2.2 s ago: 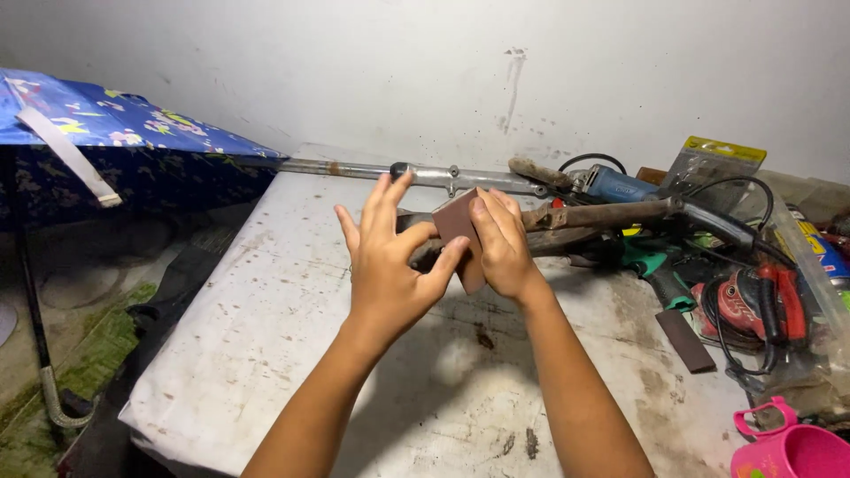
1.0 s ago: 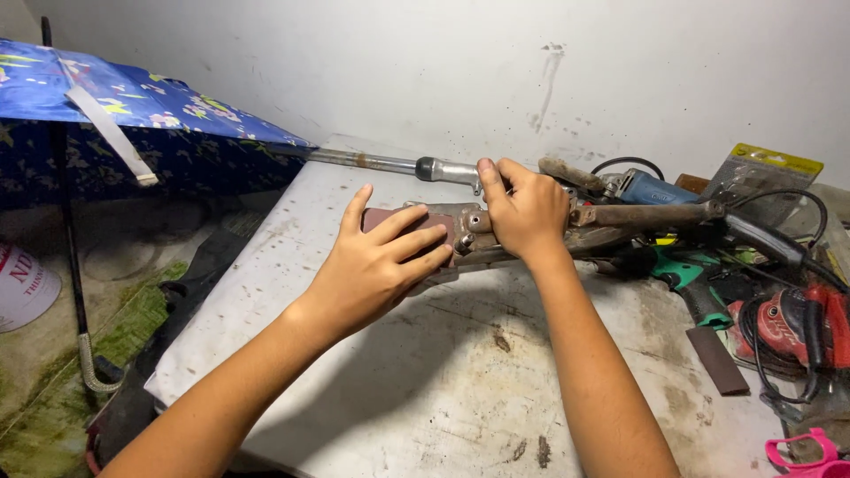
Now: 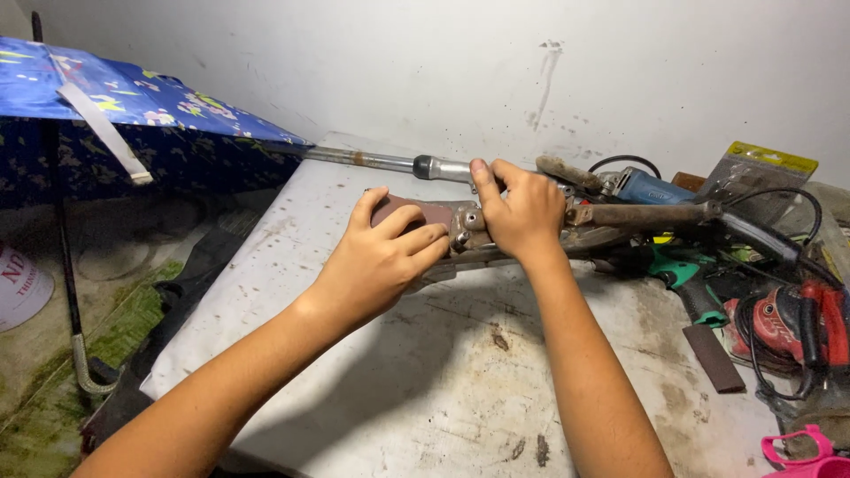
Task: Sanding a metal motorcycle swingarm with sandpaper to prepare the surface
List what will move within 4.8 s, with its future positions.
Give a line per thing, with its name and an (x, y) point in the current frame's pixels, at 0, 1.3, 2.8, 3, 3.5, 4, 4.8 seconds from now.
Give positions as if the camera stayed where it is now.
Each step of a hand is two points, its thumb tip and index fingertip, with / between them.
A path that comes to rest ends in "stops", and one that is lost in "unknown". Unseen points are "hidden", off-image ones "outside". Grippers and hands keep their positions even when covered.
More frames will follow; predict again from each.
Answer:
rusty metal motorcycle swingarm: (598, 215) (589, 225) stops
folded brown sandpaper: (414, 218) (409, 208) (408, 220) (415, 218) (418, 241) (403, 171) (397, 227)
left hand: (434, 245)/(441, 242) (417, 271)/(437, 254) (425, 288)/(445, 258) (438, 284)/(454, 251) (433, 283)/(440, 269) (429, 213)/(390, 110) (401, 249)/(373, 203)
right hand: (475, 169)/(492, 201) (484, 186)/(492, 207) (493, 191)/(490, 208) (491, 191)/(488, 208) (495, 193)/(490, 209) (494, 185)/(489, 204) (490, 195)/(493, 210)

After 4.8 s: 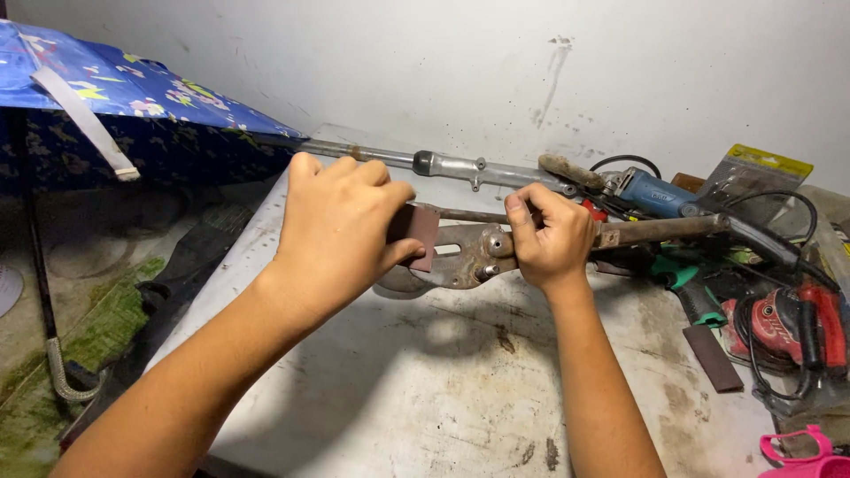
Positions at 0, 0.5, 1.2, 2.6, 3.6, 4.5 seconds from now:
folded brown sandpaper: (416, 232) (465, 231) (465, 231) (495, 230) (425, 235) (453, 281)
left hand: (419, 255)/(391, 207) (463, 250)/(449, 230) (459, 246)/(449, 254) (490, 239)/(486, 228) (440, 310)/(447, 220) (465, 304)/(468, 301)
right hand: (514, 199)/(514, 214) (509, 191)/(514, 211) (510, 181)/(513, 204) (541, 180)/(512, 202) (529, 175)/(511, 196) (511, 204)/(516, 221)

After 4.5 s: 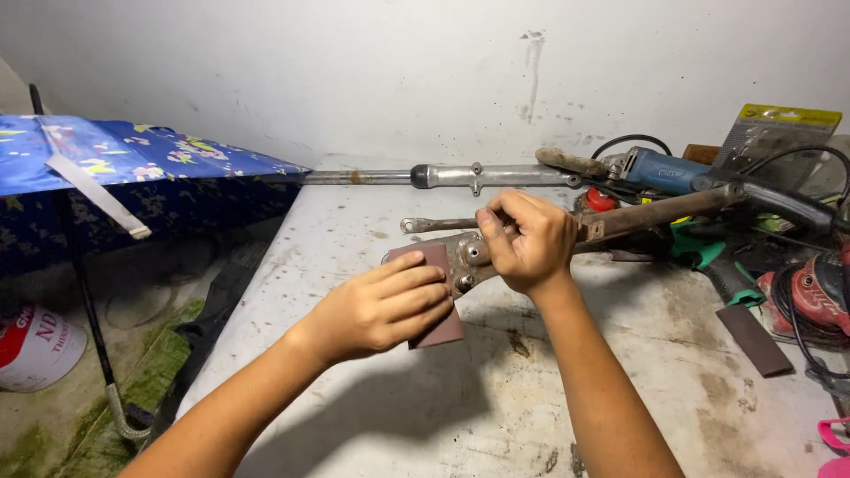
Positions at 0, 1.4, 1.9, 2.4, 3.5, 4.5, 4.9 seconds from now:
folded brown sandpaper: (429, 292) (433, 265) (452, 311) (482, 367) (449, 308) (426, 295) (411, 288)
left hand: (441, 314)/(447, 311) (434, 301)/(429, 295) (466, 314)/(468, 303) (496, 380)/(500, 366) (462, 310)/(465, 308) (442, 303)/(449, 294) (429, 299)/(429, 285)

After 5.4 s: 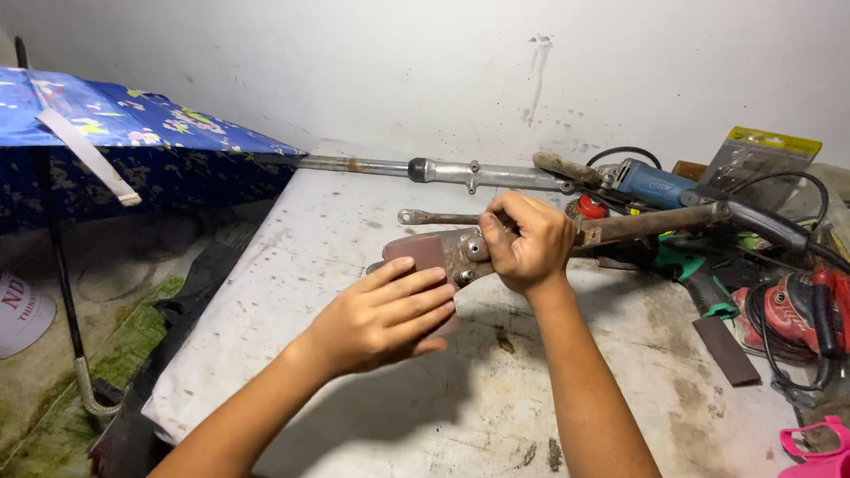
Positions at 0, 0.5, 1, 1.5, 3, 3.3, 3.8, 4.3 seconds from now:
rusty metal motorcycle swingarm: (600, 231) (603, 241) (616, 297) (605, 359) (572, 379) (579, 374) stops
folded brown sandpaper: (421, 270) (324, 226) (389, 317) (418, 372) (475, 401) (483, 391) (421, 424) (474, 389)
left hand: (438, 324)/(442, 294) (307, 215)/(310, 240) (360, 300)/(375, 319) (399, 351)/(414, 353) (391, 305)/(416, 289) (386, 307)/(411, 288) (383, 306)/(407, 284) (381, 305)/(403, 283)
right hand: (481, 209)/(493, 220) (483, 236)/(493, 234) (487, 304)/(512, 301) (490, 378)/(513, 373) (482, 438)/(469, 396) (488, 430)/(480, 388) (424, 472)/(434, 412) (440, 440)/(466, 382)

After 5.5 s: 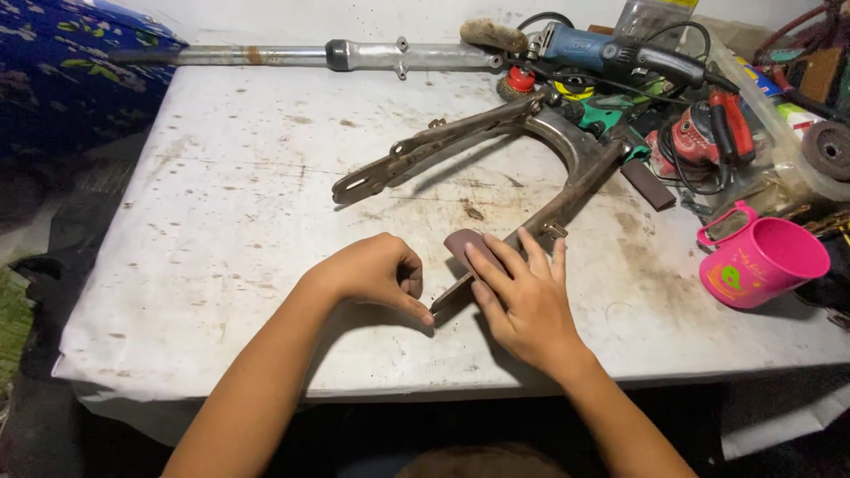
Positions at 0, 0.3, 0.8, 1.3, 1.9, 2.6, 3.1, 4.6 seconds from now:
folded brown sandpaper: (471, 252) (470, 264) (482, 259) (457, 273) (456, 262) (461, 254) (488, 237) (578, 156)
left hand: (428, 325)/(409, 298) (424, 318)/(402, 289) (428, 315)/(390, 294) (425, 312)/(382, 293) (425, 311)/(384, 296) (424, 308)/(384, 296) (423, 311)/(381, 299) (505, 269)/(489, 243)
right hand: (467, 296)/(460, 251) (470, 316)/(453, 271) (468, 305)/(459, 267) (457, 314)/(444, 275) (458, 307)/(438, 273) (466, 300)/(439, 264) (493, 281)/(472, 245) (595, 149)/(605, 118)

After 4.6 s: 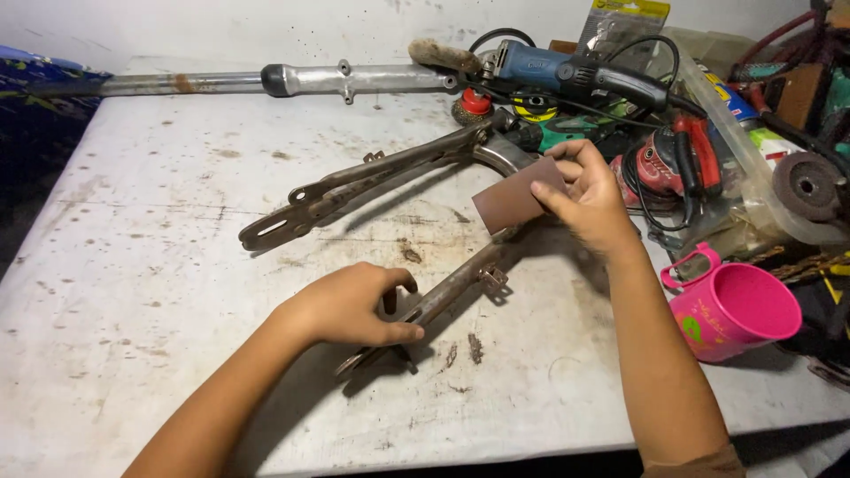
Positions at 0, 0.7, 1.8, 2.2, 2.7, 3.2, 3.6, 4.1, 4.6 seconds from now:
rusty metal motorcycle swingarm: (481, 264) (467, 271) (484, 254) (494, 216) (496, 230) (494, 226) (497, 229) (499, 221) (500, 222)
folded brown sandpaper: (518, 197) (497, 270) (480, 289) (481, 265) (455, 299) (436, 302) (467, 260) (471, 252) (471, 251)
left hand: (420, 336)/(413, 298) (410, 337)/(410, 320) (407, 325)/(422, 324) (372, 289)/(423, 276) (383, 301)/(431, 281) (380, 296)/(428, 283) (377, 295)/(429, 287) (372, 287)/(426, 286) (371, 286)/(423, 290)
right hand: (535, 189)/(546, 154) (478, 252)/(486, 232) (493, 304)/(484, 265) (481, 280)/(471, 244) (453, 308)/(458, 256) (445, 320)/(451, 256) (456, 299)/(462, 244) (466, 289)/(472, 236) (464, 291)/(471, 237)

